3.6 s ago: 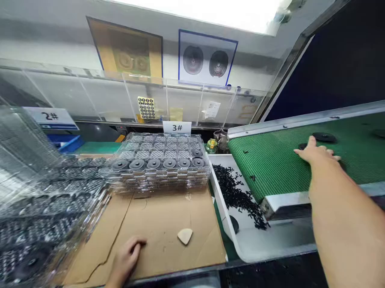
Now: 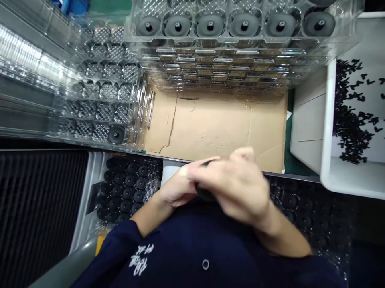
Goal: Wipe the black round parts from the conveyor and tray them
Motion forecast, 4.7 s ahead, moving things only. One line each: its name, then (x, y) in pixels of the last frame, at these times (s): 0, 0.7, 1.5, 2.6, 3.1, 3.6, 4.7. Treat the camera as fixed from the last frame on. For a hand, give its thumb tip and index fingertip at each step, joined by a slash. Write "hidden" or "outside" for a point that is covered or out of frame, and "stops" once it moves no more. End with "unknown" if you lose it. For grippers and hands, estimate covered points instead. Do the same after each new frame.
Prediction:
black round part: (205, 181) (205, 172) (192, 169) (194, 174) (205, 177) (197, 186) (188, 166)
cream wedge-shaped sponge: (184, 170) (179, 159) (175, 149) (188, 190) (217, 165) (182, 165) (226, 156)
left hand: (214, 188)/(218, 162) (195, 176)/(208, 151) (187, 172)/(200, 146) (197, 194)/(201, 146) (197, 198)/(204, 154) (196, 186)/(210, 165) (164, 179)/(196, 142)
right hand: (217, 170)/(199, 161) (216, 159)/(214, 153) (202, 160)/(185, 148) (200, 195)/(186, 179) (220, 179)/(209, 165) (205, 171)/(187, 160) (231, 154)/(226, 147)

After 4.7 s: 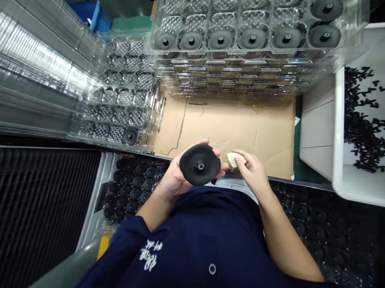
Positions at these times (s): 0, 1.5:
black round part: (200, 165) outside
cream wedge-shaped sponge: (233, 159) (224, 149)
left hand: (179, 175)/(206, 143) outside
right hand: (238, 157)/(233, 151) (259, 153)/(256, 164)

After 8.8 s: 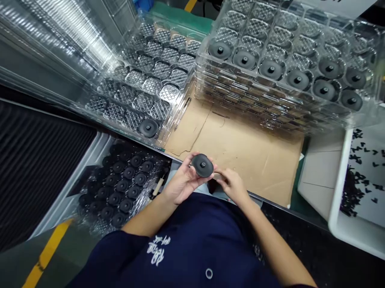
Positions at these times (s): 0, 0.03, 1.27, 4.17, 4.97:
black round part: (203, 166) (203, 165) (235, 210) (235, 188) (235, 176)
cream wedge-shaped sponge: (217, 175) (219, 176) (231, 186) (247, 173) (234, 188)
left hand: (197, 167)/(199, 154) (198, 166)/(200, 154) (246, 209)/(242, 181) (242, 191)/(238, 167) (242, 191)/(237, 160)
right hand: (218, 176)/(215, 170) (220, 176)/(216, 170) (252, 194)/(238, 184) (266, 188)/(258, 176) (242, 197)/(234, 181)

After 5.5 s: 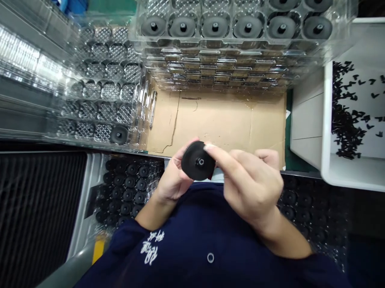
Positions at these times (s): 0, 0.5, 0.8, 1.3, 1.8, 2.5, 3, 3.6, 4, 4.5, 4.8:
black round part: (199, 161) (201, 167) (197, 165) (179, 151) (183, 150) (174, 155) (190, 161) (212, 171) (213, 187) (223, 180) (234, 175)
cream wedge-shaped sponge: (208, 148) (202, 138) (203, 149) (204, 164) (183, 159) (202, 163) (230, 140) stops
left hand: (195, 169)/(196, 139) (192, 164)/(208, 152) (181, 164)/(204, 145) (180, 162)/(177, 136) (179, 165)/(182, 137) (174, 170)/(168, 141) (170, 153)/(197, 144) (219, 190)/(201, 142) (217, 211)/(216, 150) (223, 199)/(219, 148) (232, 191)/(230, 149)
right hand: (224, 162)/(208, 150) (212, 144)/(198, 137) (216, 155)/(210, 152) (205, 161)/(198, 157) (194, 165)/(183, 156) (205, 161)/(196, 155) (230, 141)/(231, 132) (224, 179)/(217, 164) (223, 195)/(222, 189) (242, 184)/(237, 182) (247, 184)/(242, 171)

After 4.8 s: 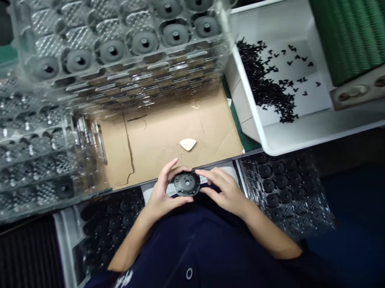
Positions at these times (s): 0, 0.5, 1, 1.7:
black round part: (187, 183) (296, 213) (291, 213) hidden
left hand: (190, 199)/(176, 159) (215, 188)/(219, 176) (214, 181)/(215, 172) (161, 178)/(154, 162)
right hand: (203, 186)/(194, 175) (292, 206)/(293, 210) (296, 215)/(301, 218) (241, 178)/(237, 174)

